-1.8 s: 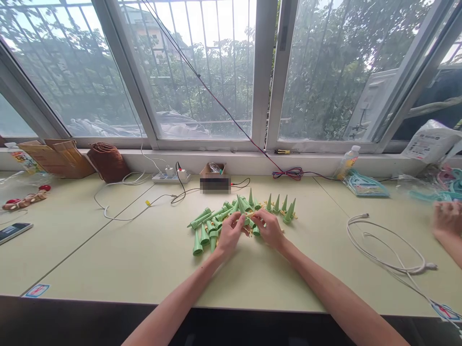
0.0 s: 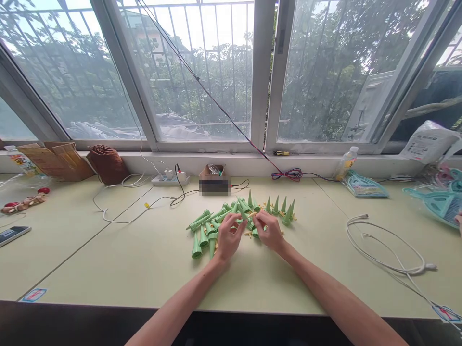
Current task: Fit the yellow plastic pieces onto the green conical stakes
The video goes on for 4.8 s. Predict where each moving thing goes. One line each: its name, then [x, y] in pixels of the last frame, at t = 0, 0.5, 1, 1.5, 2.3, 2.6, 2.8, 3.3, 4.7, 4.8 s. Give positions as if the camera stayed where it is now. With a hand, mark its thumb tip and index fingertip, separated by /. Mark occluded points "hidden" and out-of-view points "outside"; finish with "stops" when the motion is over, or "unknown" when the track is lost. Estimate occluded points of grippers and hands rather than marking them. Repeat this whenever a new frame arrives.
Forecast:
left hand: [248, 222]/[246, 220] [241, 215]/[243, 227] [244, 217]/[247, 226] [247, 220]/[246, 223] [249, 225]/[247, 217] [249, 225]/[248, 217] [247, 223]/[248, 217] [242, 215]/[248, 232] [247, 221]/[243, 229] [247, 221]/[244, 228]

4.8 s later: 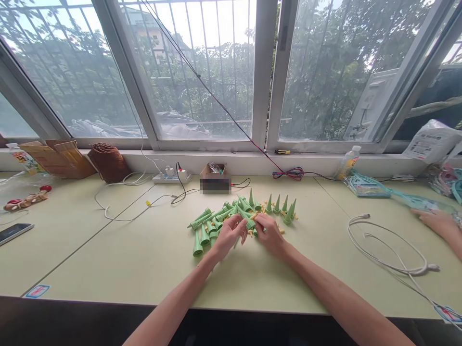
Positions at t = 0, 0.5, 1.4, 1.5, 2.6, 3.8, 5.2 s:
left hand: [248, 220]/[245, 227] [248, 222]/[246, 226] [242, 226]/[251, 221] [242, 224]/[251, 218] [246, 218]/[251, 230] [243, 223]/[248, 217] [249, 222]/[246, 232]

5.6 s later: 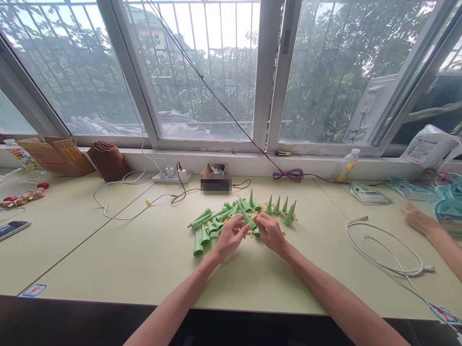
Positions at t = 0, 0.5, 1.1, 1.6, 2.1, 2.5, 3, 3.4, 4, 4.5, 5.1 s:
left hand: [252, 224]/[250, 226] [249, 225]/[253, 218] [249, 221]/[250, 212] [246, 214]/[252, 233] [246, 214]/[252, 226] [247, 215]/[253, 228] [247, 218]/[247, 225] [249, 221]/[243, 225] [249, 221]/[249, 221] [251, 224]/[248, 221] [247, 224]/[251, 216]

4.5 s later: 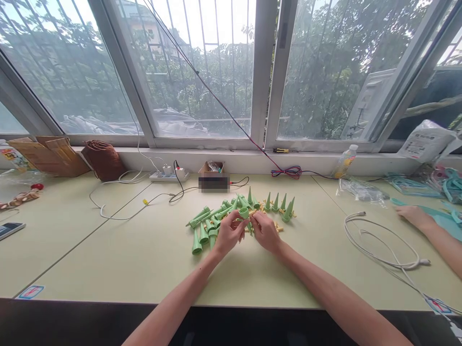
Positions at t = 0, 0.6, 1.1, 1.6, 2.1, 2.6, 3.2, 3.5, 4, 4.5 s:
left hand: [249, 222]/[247, 219] [245, 221]/[250, 214] [242, 211]/[247, 226] [244, 214]/[251, 226] [248, 218]/[249, 224] [246, 217]/[245, 223] [249, 225]/[249, 221] [246, 225]/[251, 216] [243, 222]/[251, 211] [245, 216]/[248, 233]

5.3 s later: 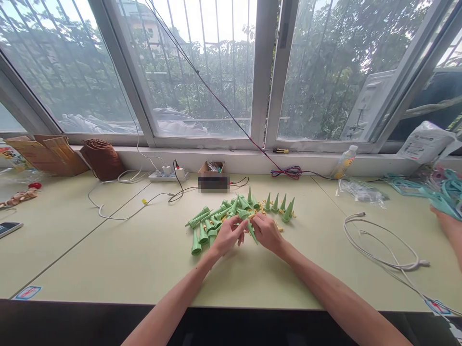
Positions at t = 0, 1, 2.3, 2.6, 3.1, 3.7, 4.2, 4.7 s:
green conical stake: [251, 230] [246, 211] [246, 218] [244, 215] stops
left hand: [250, 222]/[247, 229] [245, 218]/[244, 225] [247, 217]/[245, 224] [246, 222]/[249, 215] [247, 223]/[250, 214] [247, 222]/[250, 216] [247, 221]/[249, 215] [249, 220]/[251, 210]

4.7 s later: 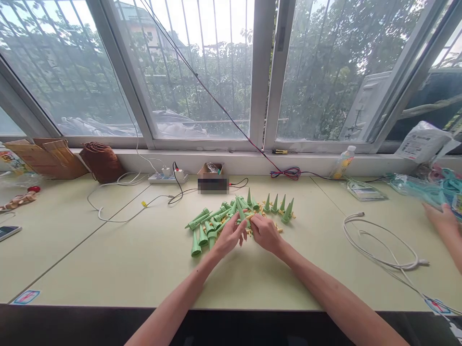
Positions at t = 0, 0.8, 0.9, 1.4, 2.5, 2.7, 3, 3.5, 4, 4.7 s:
left hand: [249, 221]/[250, 211] [244, 217]/[248, 211] [244, 217]/[248, 211] [246, 219]/[250, 212] [249, 224]/[246, 212] [248, 224]/[245, 211] [248, 225]/[246, 213] [248, 225]/[248, 215] [247, 223]/[250, 215] [243, 214]/[241, 223]

